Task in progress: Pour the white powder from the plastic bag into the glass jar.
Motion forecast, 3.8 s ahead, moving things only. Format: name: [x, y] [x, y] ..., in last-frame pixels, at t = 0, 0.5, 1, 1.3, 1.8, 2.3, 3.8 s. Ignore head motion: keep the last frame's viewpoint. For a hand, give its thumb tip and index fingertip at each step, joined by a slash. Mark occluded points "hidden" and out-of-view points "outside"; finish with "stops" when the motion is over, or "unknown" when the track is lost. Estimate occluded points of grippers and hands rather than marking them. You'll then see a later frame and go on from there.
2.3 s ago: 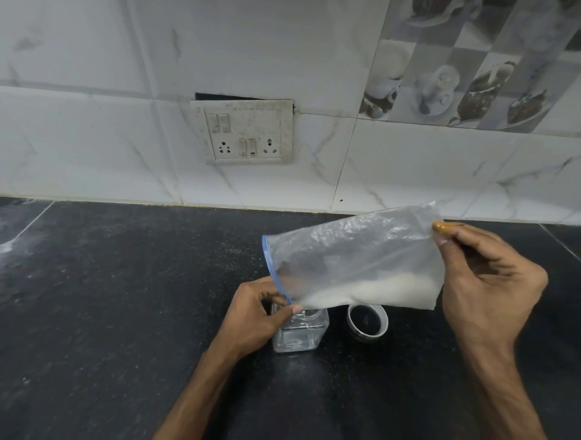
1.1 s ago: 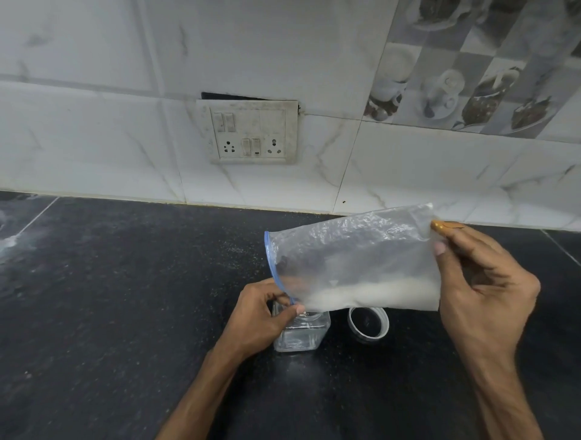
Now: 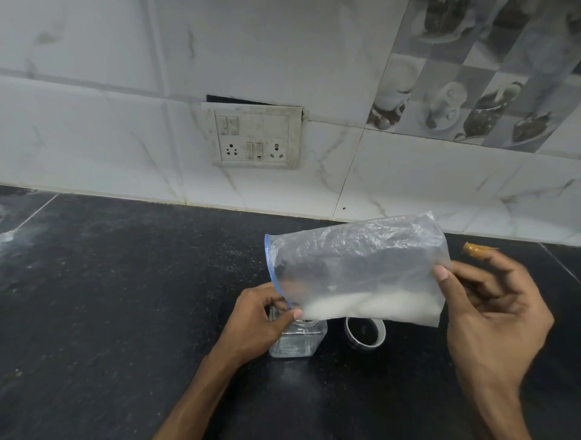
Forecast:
clear plastic zip bag with blue seal: [360, 270] [357, 270] [354, 270] [360, 268] [354, 269] [347, 266] [354, 267]
left hand: [300, 310]/[292, 321] [300, 310]/[296, 315] [301, 311]/[300, 311] [301, 311]/[294, 318] [300, 311]/[298, 314] stops
right hand: [436, 270]/[465, 249] [435, 267]/[461, 249] [433, 263]/[464, 251] [435, 261]/[462, 250] [431, 262]/[451, 249] [431, 260]/[453, 250] [432, 267]/[454, 253]

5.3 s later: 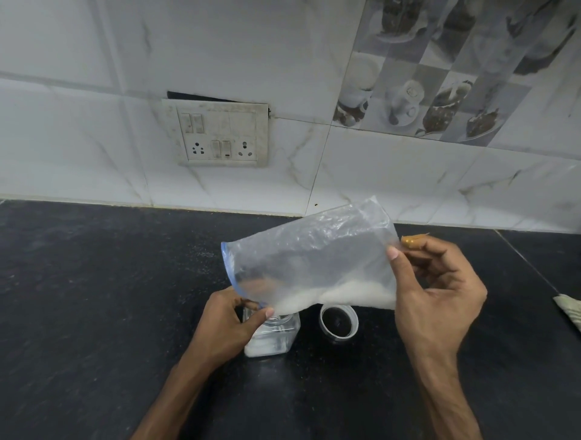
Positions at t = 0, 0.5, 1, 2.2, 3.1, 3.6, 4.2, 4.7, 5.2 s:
left hand: [271, 310]/[269, 311] [271, 309]/[270, 308] [271, 310]/[268, 318] [271, 309]/[271, 303] [270, 309]/[267, 313] [271, 310]/[267, 311] [270, 311]/[267, 313] [270, 310]/[272, 299] [270, 310]/[269, 307]
right hand: [391, 248]/[404, 239] [384, 268]/[389, 235] [393, 262]/[420, 240] [389, 259]/[406, 245] [392, 257]/[412, 244] [391, 258]/[411, 246] [391, 257]/[409, 246] [386, 255]/[403, 242] [389, 255]/[408, 246]

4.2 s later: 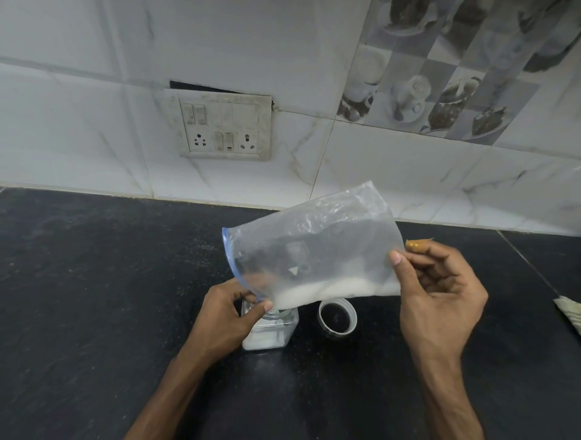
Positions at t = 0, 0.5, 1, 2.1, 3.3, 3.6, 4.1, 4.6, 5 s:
left hand: [269, 305]/[266, 307] [269, 303]/[271, 292] [269, 304]/[268, 300] [269, 305]/[268, 300] [270, 303]/[270, 294] [269, 303]/[270, 293] [269, 304]/[271, 296] stops
right hand: [392, 253]/[411, 243] [388, 250]/[405, 238] [391, 251]/[410, 242] [389, 257]/[400, 241] [389, 254]/[401, 241] [388, 256]/[399, 241] [390, 254]/[402, 241] [394, 254]/[405, 241] [385, 261]/[398, 237]

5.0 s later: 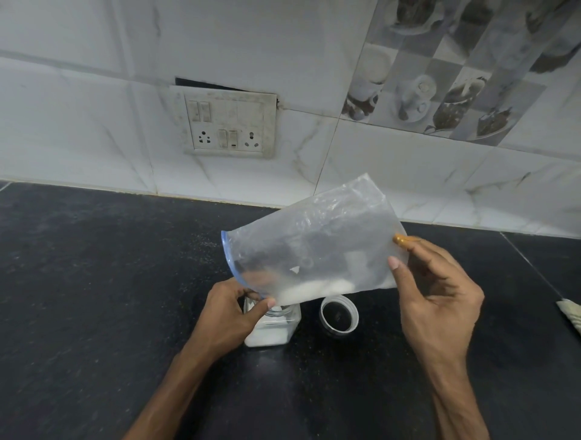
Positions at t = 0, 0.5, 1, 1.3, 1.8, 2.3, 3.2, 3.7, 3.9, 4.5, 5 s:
left hand: [272, 301]/[272, 294] [272, 301]/[273, 293] [272, 301]/[272, 296] [272, 301]/[273, 296] [272, 300]/[274, 292] [271, 300]/[265, 301] [270, 301]/[262, 308] [272, 300]/[262, 311] [271, 300]/[259, 311] [272, 300]/[261, 311] [271, 300]/[273, 287]
right hand: [389, 260]/[402, 236] [381, 265]/[411, 232] [385, 265]/[424, 245] [384, 269]/[425, 248] [383, 271]/[418, 234] [385, 272]/[407, 248] [381, 275]/[413, 264] [385, 276]/[413, 272] [382, 282]/[376, 276] [372, 281]/[408, 267] [383, 273]/[412, 272]

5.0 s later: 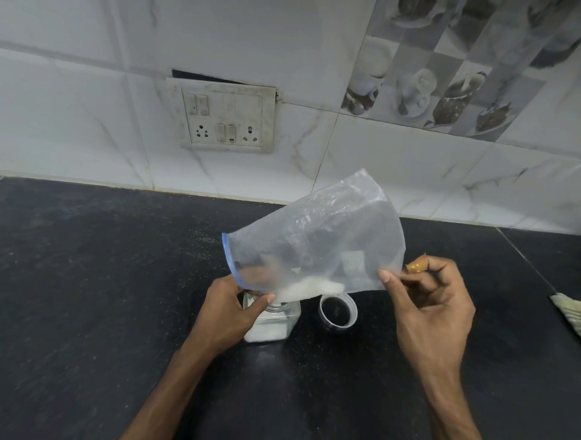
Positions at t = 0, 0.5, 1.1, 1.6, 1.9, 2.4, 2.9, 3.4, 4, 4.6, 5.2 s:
left hand: [271, 295]/[273, 282] [271, 296]/[270, 290] [272, 297]/[274, 287] [270, 296]/[271, 287] [270, 296]/[268, 291] [270, 296]/[268, 292] [271, 295]/[267, 293] [272, 296]/[274, 288] [273, 295]/[273, 287] stops

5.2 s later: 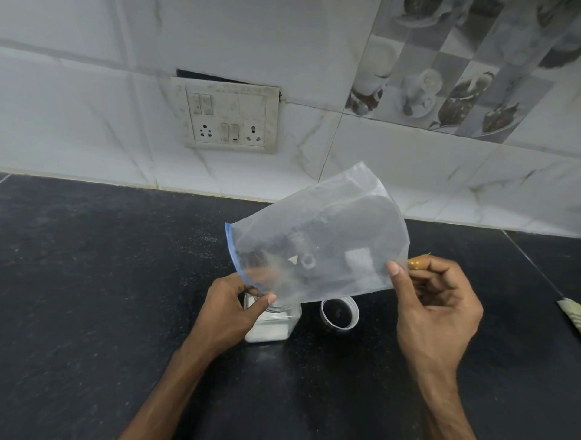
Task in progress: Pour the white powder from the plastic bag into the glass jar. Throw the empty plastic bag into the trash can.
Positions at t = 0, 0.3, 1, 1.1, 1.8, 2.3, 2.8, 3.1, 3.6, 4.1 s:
clear plastic zip bag with blue seal: [321, 239] [320, 239] [322, 240] [324, 241] [329, 245] [301, 277] [286, 275] [289, 291] [289, 300] [315, 296]
left hand: [273, 295]/[276, 283] [272, 296]/[273, 289] [272, 296]/[275, 291] [272, 296]/[275, 288] [274, 248]/[273, 237] [277, 254]/[285, 224] [242, 271]/[219, 221] [243, 272]/[249, 252] [232, 254]/[236, 257] [242, 274]/[245, 222]
right hand: [389, 262]/[410, 264] [390, 263]/[411, 266] [395, 265]/[418, 262] [397, 265]/[422, 261] [385, 305]/[420, 285] [332, 307]/[341, 283] [346, 295]/[376, 276] [348, 299]/[372, 275] [339, 325]/[380, 279] [328, 306]/[322, 288]

